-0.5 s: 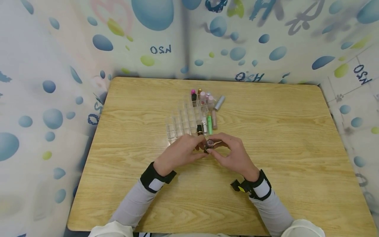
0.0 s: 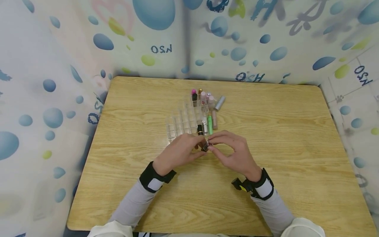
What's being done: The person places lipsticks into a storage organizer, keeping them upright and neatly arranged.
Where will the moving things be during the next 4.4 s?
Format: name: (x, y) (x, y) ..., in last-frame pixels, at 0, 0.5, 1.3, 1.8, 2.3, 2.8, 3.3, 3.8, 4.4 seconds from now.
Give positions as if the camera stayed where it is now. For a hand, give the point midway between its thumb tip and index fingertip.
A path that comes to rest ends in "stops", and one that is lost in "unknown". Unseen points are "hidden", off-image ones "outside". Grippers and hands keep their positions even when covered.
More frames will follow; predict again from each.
black lipstick with white label: (206, 145) (206, 131) (191, 109) (185, 98) (186, 96) (187, 99) stops
left hand: (203, 151) (188, 135) (183, 133) stops
right hand: (206, 146) (202, 131) (189, 105) (182, 94) (183, 90) (183, 96) (183, 98) (183, 98) (191, 103)

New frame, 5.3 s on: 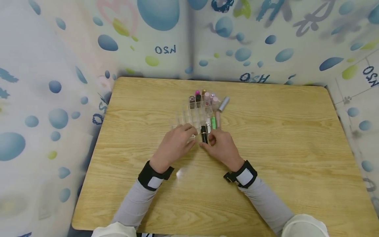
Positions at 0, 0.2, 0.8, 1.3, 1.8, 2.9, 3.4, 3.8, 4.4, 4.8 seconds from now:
black lipstick with gold band: (204, 134) (204, 135) (207, 137) (209, 141) (211, 143) (213, 141) (212, 134) (209, 119) (201, 101) (197, 101)
left hand: (193, 139) (193, 140) (195, 141) (199, 140) (202, 142) (205, 144) (201, 138) (189, 130) (187, 133) (187, 134)
right hand: (202, 143) (202, 144) (209, 146) (215, 149) (219, 147) (218, 142) (212, 133) (208, 119) (201, 100) (199, 97)

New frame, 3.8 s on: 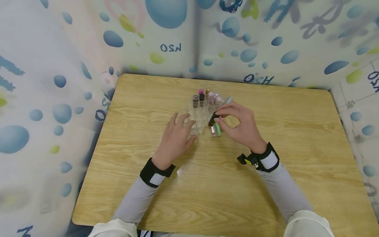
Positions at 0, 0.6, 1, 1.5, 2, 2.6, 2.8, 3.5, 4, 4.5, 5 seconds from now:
black lipstick with gold band: (213, 118) (206, 100) (202, 100) stops
right hand: (213, 119) (206, 99) (203, 96) (201, 98) (200, 101) (200, 102) (199, 103) (203, 101) (212, 112) (209, 128) (209, 130)

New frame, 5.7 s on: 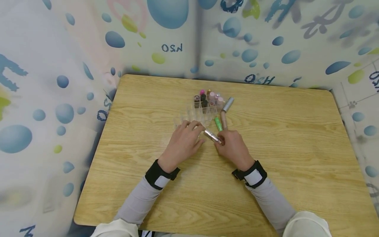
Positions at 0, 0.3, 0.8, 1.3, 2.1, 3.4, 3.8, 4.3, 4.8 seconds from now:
shiny silver lipstick: (213, 137) (215, 137) (214, 142) (215, 142) (214, 141) (215, 123) (215, 114) (213, 107) (213, 107)
left hand: (202, 135) (202, 136) (206, 141) (206, 142) (208, 143) (194, 130) stops
right hand: (214, 142) (216, 142) (215, 145) (216, 145) (216, 141) (214, 124) (214, 114) (213, 106) (213, 105)

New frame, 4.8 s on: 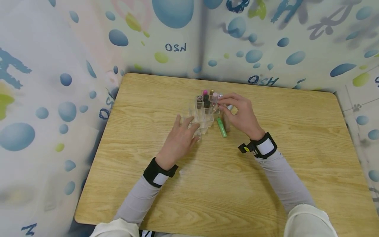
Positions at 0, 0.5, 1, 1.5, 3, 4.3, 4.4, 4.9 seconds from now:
green lip balm tube: (222, 128) (222, 128) (222, 128) (222, 128) (222, 125) (223, 131) (223, 132) (219, 136)
right hand: (216, 106) (215, 107) (213, 110) (213, 111) (222, 134) (227, 136) (227, 137) (225, 140)

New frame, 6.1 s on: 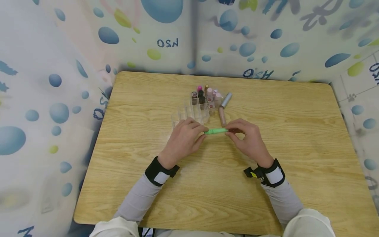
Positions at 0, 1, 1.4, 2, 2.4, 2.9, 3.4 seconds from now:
green lip balm tube: (216, 131) (215, 128) (215, 126) (207, 113) (202, 106) (196, 100) (195, 99)
left hand: (204, 134) (203, 134) (202, 130) (192, 126) (191, 127) stops
right hand: (222, 132) (222, 124) (222, 121) (210, 109) (202, 102) (195, 95) (193, 94)

